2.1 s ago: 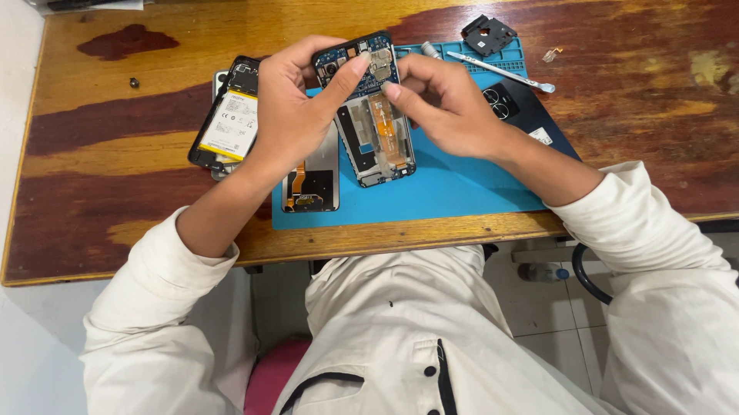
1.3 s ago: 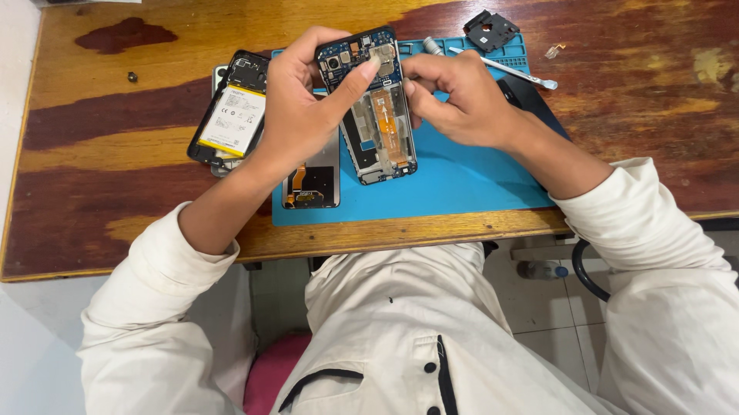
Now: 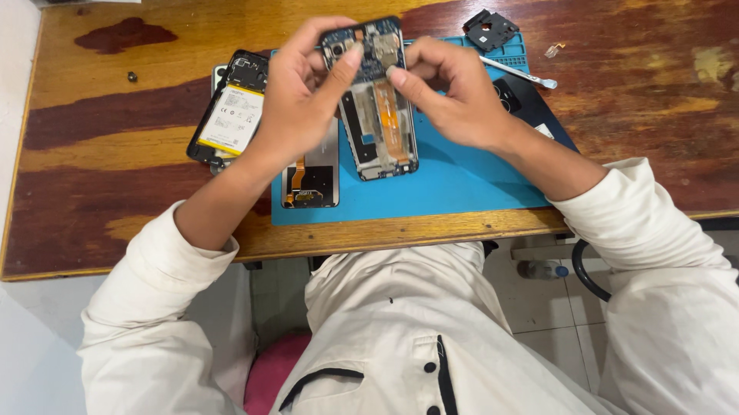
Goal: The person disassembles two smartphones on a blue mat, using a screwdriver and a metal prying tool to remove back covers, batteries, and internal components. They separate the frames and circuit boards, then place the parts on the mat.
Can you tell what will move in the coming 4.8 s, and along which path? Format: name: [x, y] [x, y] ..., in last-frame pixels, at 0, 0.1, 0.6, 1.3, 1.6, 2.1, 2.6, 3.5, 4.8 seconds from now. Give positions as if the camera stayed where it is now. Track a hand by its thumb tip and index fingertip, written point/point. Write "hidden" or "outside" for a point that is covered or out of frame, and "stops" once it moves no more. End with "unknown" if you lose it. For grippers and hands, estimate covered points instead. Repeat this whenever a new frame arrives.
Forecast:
phone mid-frame with orange flex cable: [369, 100] [359, 89] [343, 110] [303, 87] [327, 116] [331, 125] [330, 124] [330, 123] [346, 127]
blue phone circuit board: [364, 52] [344, 34] [337, 58] [295, 26] [338, 67] [341, 75] [341, 75] [339, 74] [360, 79]
metal prying tool: [503, 67] [503, 67] [503, 67] [504, 68] [472, 44] [411, 76] [410, 75] [405, 73] [419, 45]
left hand: [356, 56]/[357, 28] [340, 37]/[339, 14] [337, 39]/[348, 23] [307, 18]/[314, 23] [349, 64]/[358, 52] [358, 75]/[359, 66] [356, 76]/[357, 62] [355, 74]/[358, 58] [374, 113]/[377, 51]
right hand: [394, 80]/[391, 74] [394, 81]/[391, 44] [389, 101]/[379, 54] [483, 68]/[487, 46] [482, 61]/[484, 40] [428, 79]/[422, 68] [429, 80]/[423, 68] [413, 76]/[414, 70] [404, 63]/[416, 55]

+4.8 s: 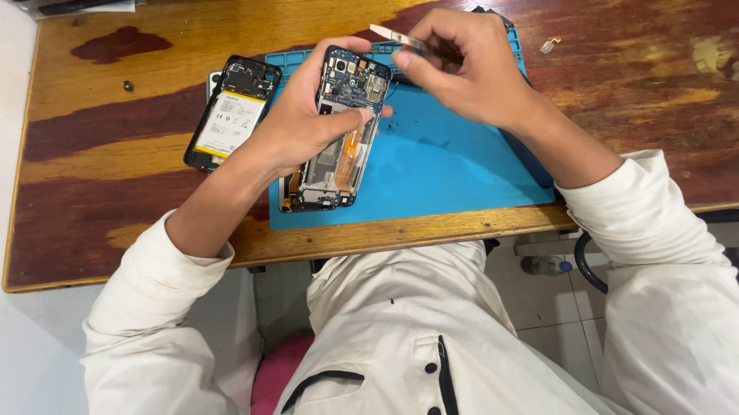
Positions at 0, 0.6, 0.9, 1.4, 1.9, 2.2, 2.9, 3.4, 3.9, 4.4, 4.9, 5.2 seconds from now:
phone mid-frame with orange flex cable: [342, 129] [348, 140] [346, 142] [345, 137] [304, 100] [310, 110] [319, 138] stops
blue phone circuit board: [356, 81] [368, 94] [364, 95] [367, 94] [438, 11] [404, 26] [377, 64] [360, 52] [329, 42] [340, 76] [335, 69] [329, 64]
metal prying tool: [413, 45] [393, 121] [386, 132] [378, 134] [435, 59] [420, 70] [432, 36] [398, 72] [493, 13] [470, 31] [456, 37] [462, 29]
black cleaning brush: [400, 78] [400, 78] [400, 78] [400, 78] [400, 78] [400, 78] [400, 78] [400, 78] [416, 2] [393, 41] [394, 44] [398, 30]
left hand: [370, 115]/[372, 52] [372, 143]/[365, 40] [363, 147]/[376, 45] [350, 79]/[377, 53] [293, 25]/[300, 13] [307, 36]/[303, 35] [370, 79]/[364, 73] [336, 58]/[326, 52] [308, 53]/[309, 54] [320, 69]/[292, 83] [315, 67]/[299, 73] [308, 63]/[293, 66]
right hand: [399, 64]/[411, 55] [366, 130]/[374, 60] [362, 133]/[372, 61] [373, 114]/[372, 55] [430, 17]/[426, 0] [409, 36]/[405, 14] [397, 65]/[386, 49] [404, 76]/[410, 60] [453, 2]/[460, 45] [421, 37]/[466, 72] [408, 42]/[452, 72] [415, 33]/[458, 69]

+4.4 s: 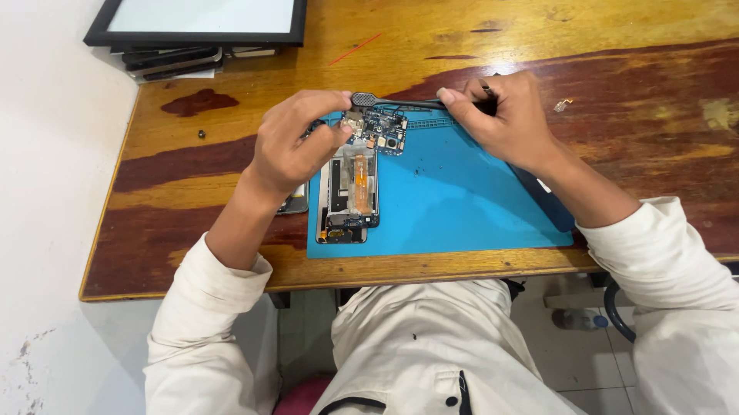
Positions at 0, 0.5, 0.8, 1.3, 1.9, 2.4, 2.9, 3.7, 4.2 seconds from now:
blue phone circuit board: [374, 129] [370, 123] [365, 119] [363, 114] [360, 111] [361, 101] [360, 97] [369, 109] [358, 95]
metal prying tool: [490, 92] [477, 98] [483, 91] [481, 94] [482, 93] [475, 96] [469, 95] [459, 94] [470, 89]
left hand: [357, 123]/[333, 134] [353, 121]/[339, 126] [348, 118]/[335, 121] [348, 111]/[329, 125] [346, 113]/[329, 125] [342, 114]/[334, 121] [347, 115]/[325, 126] [361, 127]/[348, 130] [353, 116]/[333, 124]
right hand: [446, 97]/[487, 126] [434, 101]/[475, 127] [441, 94]/[479, 124] [440, 99]/[479, 127] [442, 93]/[483, 124] [437, 102]/[483, 129] [441, 94]/[478, 119] [433, 98]/[470, 121] [437, 92]/[472, 116]

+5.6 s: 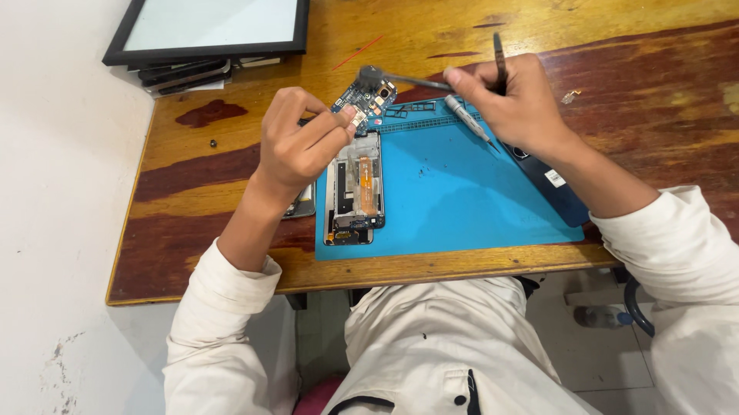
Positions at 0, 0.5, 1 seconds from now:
metal prying tool: [500, 65] [507, 61] [485, 77]

